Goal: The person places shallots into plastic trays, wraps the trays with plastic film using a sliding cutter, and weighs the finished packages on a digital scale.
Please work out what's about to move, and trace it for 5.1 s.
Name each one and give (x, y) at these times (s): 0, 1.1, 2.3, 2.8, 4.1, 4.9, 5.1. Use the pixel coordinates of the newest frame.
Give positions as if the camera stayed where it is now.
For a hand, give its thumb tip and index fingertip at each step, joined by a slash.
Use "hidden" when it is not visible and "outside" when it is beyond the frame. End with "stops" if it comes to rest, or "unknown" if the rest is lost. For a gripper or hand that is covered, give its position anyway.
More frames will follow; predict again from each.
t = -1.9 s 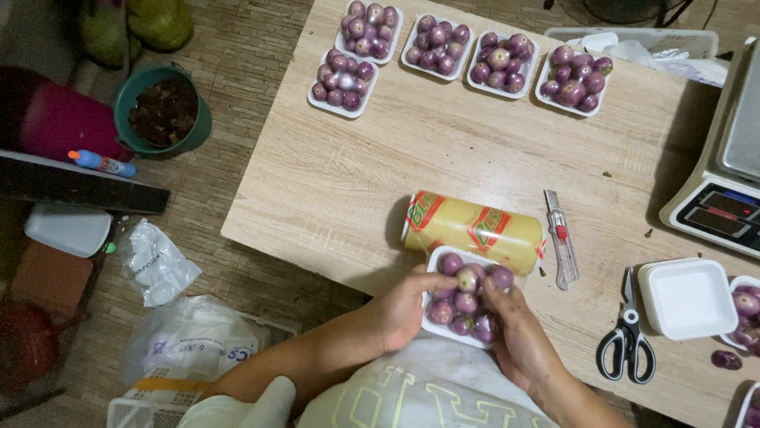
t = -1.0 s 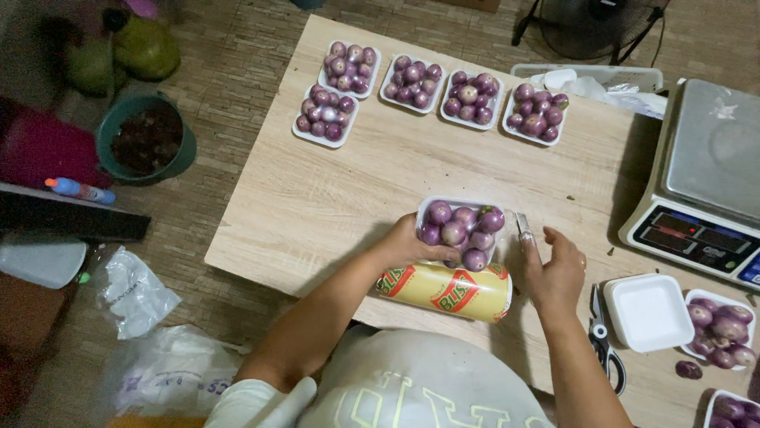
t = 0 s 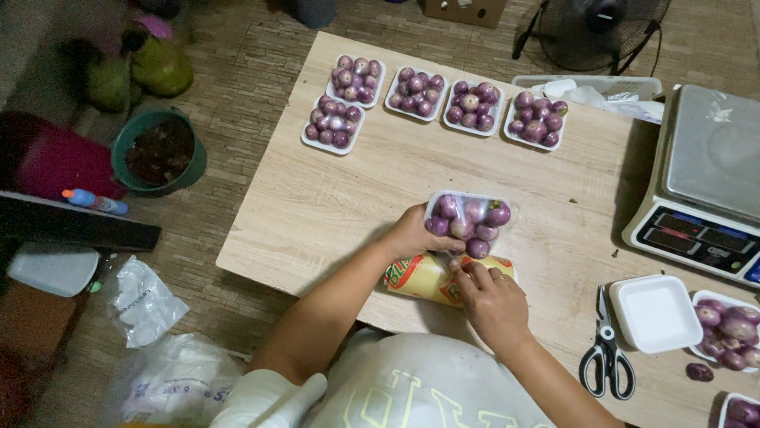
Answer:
white foam tray of shallots: (465, 222) (472, 245) (485, 346) (491, 347) (480, 343) (446, 260) (467, 277)
clear and red sliding cutter: (458, 267) (541, 267) stops
left hand: (464, 249)/(458, 223) (455, 278)/(475, 235) (491, 368)/(508, 318) (490, 369)/(505, 326) (490, 362)/(446, 303) (415, 260)/(403, 225) (430, 273)/(431, 230)
right hand: (474, 286)/(457, 264) (455, 310)/(452, 293) (547, 345)/(512, 335) (563, 331)/(552, 329) (465, 300)/(461, 308) (479, 294)/(476, 253) (513, 298)/(498, 263)

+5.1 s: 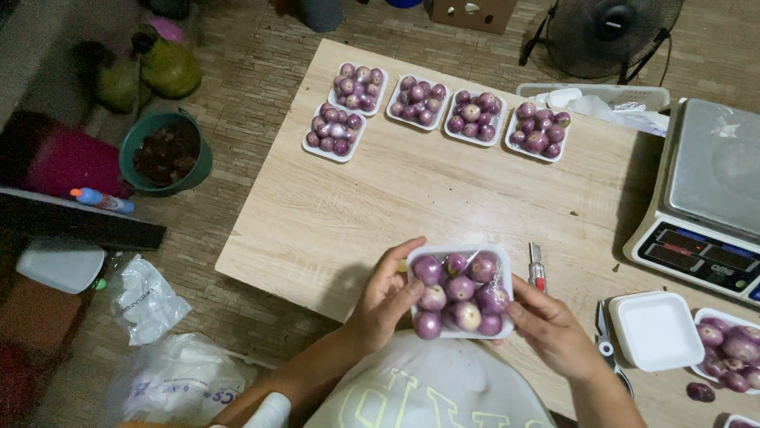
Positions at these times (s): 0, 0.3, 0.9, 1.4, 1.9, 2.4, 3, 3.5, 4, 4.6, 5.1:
white foam tray of shallots: (460, 292) (476, 339) (482, 341) (467, 336) (473, 348) (412, 225) (390, 149) stops
yellow Bliss plastic film roll: (447, 305) (447, 305) (447, 305) (447, 305) (447, 305) (447, 290) (455, 290) (459, 279) (461, 265) (455, 270) (450, 267)
stack of empty white foam trays: (657, 331) (657, 331) (657, 331) (657, 331) (657, 331) (657, 331) (657, 331) (657, 331) (642, 292) (601, 182) (601, 182)
left hand: (422, 288)/(425, 244) (479, 378)/(497, 274) (481, 381)/(486, 311) (481, 360)/(476, 301) (478, 355)/(448, 302) (401, 199)/(402, 208) (370, 140)/(371, 144) (393, 244)/(377, 229) (417, 264)/(388, 238) (419, 266)/(391, 239) (422, 250)/(396, 225)
right hand: (507, 313)/(494, 276) (521, 336)/(491, 311) (505, 284)/(502, 287) (490, 312)/(497, 318) (458, 303)/(457, 304) (496, 289)/(497, 286) (520, 311)/(520, 304) (745, 352)/outside (638, 308)/(639, 317) (648, 258)/(699, 273) (698, 336)/outside

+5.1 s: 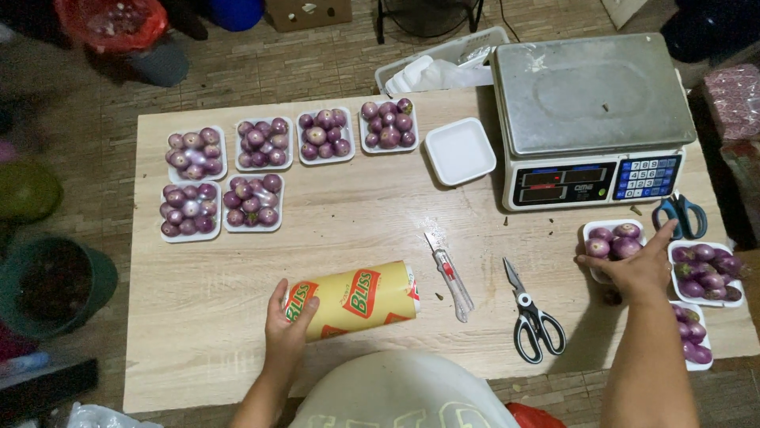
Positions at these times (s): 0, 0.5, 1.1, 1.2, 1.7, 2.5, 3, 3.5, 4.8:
yellow Bliss plastic film roll: (350, 300) (333, 238) (341, 240) (340, 239) (334, 233) stops
white foam tray of green-stemmed shallots: (613, 247) (593, 244) (392, 301) (393, 296) (397, 299) (578, 99) (583, 107) (583, 107) (565, 131)
left hand: (313, 299)/(284, 280) (300, 233)/(275, 219) (302, 247)/(266, 232) (305, 254)/(268, 236) (298, 290)/(267, 267) (307, 291)/(280, 269) stops
right hand: (583, 259)/(679, 218) (572, 274)/(661, 216) (397, 342)/(384, 266) (395, 334)/(383, 262) (406, 336)/(395, 266) (561, 117)/(637, 49) (666, 170)/(745, 153) (600, 297)/(607, 279) (541, 158)/(640, 81)

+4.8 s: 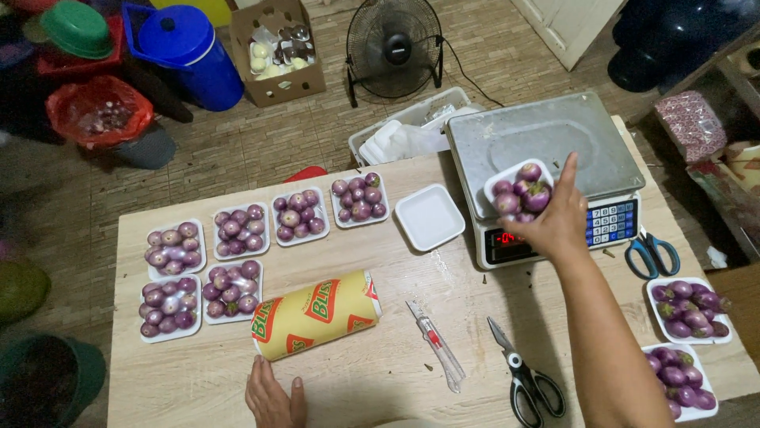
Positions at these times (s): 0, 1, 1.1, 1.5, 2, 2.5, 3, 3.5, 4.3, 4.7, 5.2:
white foam tray of green-stemmed shallots: (522, 194) (461, 309) (461, 309) (461, 309) (457, 301) (505, 181) stops
dark purple shallot: (601, 346) (601, 346) (601, 346) (601, 346) (601, 346) (601, 346) (601, 346) (582, 265) hidden hidden hidden
round light purple shallot: hidden (368, 360) (368, 360) (368, 360) (368, 360) (368, 360) (368, 360) (368, 360) (368, 360) (364, 363) (466, 234)
right hand: (501, 227)/(575, 153) (609, 244)/(634, 230) (610, 242)/(630, 229) (522, 278)/(546, 255) (444, 335)/(485, 273) (482, 208)/(547, 155) (555, 286)/(570, 276) (566, 266)/(578, 254) (473, 252)/(474, 250) (372, 374)/(351, 367) (457, 240)/(460, 229)

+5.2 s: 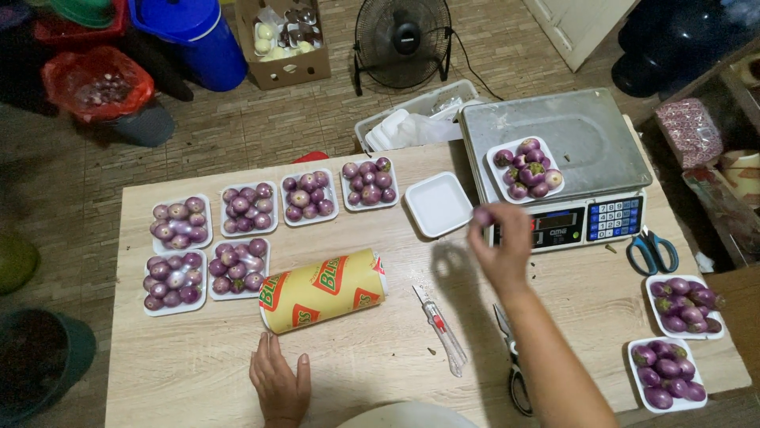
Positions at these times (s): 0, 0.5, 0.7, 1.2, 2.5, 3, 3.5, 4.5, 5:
white foam tray of green-stemmed shallots: (525, 169) (517, 165) (518, 167) (497, 200) (354, 369) (359, 364) stops
black and white scissors: (514, 363) (514, 363) (514, 363) (514, 363) (514, 363) (514, 363) (521, 360) (531, 359) (441, 403)
round light purple shallot: (482, 216) hidden hidden hidden hidden hidden (395, 323) stops
purple shallot with stem: hidden hidden hidden hidden hidden hidden (320, 396) (359, 355) (391, 374)
left hand: (303, 358)/(272, 336) (304, 355)/(272, 335) (304, 356)/(274, 335) (303, 356)/(272, 334) (359, 418)/(347, 367) (350, 412)/(346, 392) (336, 402)/(323, 378) (368, 369)/(359, 341) (400, 394)/(395, 361)
right hand: (473, 223)/(477, 211) (491, 175)/(526, 135) (487, 183)/(523, 138) (474, 228)/(496, 180) (376, 388)/(366, 345) (408, 401)/(410, 377) (480, 331)/(495, 317) (532, 385)/(531, 382) outside/(462, 403)

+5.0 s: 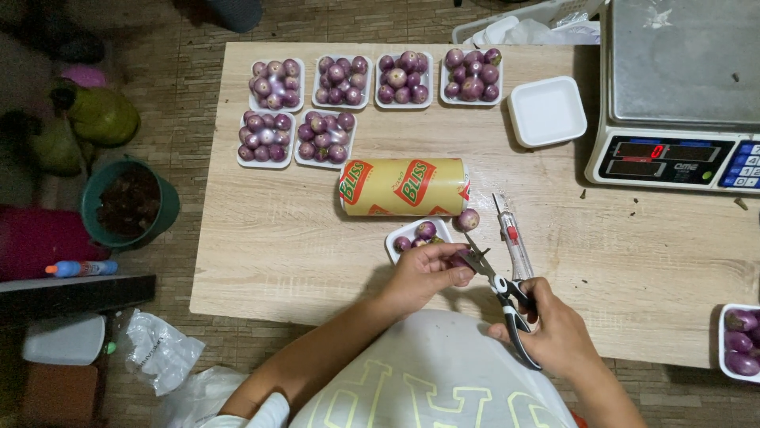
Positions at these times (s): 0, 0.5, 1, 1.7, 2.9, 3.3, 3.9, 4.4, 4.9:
black and white scissors: (503, 296) (511, 303) (521, 308) (613, 259) (605, 259) stops
purple shallot with stem: (461, 258) (471, 275) (482, 281) (408, 245) (378, 258) stops
left hand: (467, 276)/(466, 248) (475, 290)/(474, 264) (488, 294)/(491, 274) (423, 261)/(414, 229) (384, 268)/(380, 248) (403, 279)/(401, 260) (418, 285)/(415, 271) (418, 287)/(416, 274) (429, 262)/(432, 255)
right hand: (490, 331)/(525, 302) (497, 329)/(539, 328) (502, 337)/(545, 319) (590, 284)/(616, 283) (470, 288)/(470, 272) (432, 278)/(421, 251) (437, 286)/(431, 272) (441, 259)/(444, 239) (450, 248)/(454, 238)

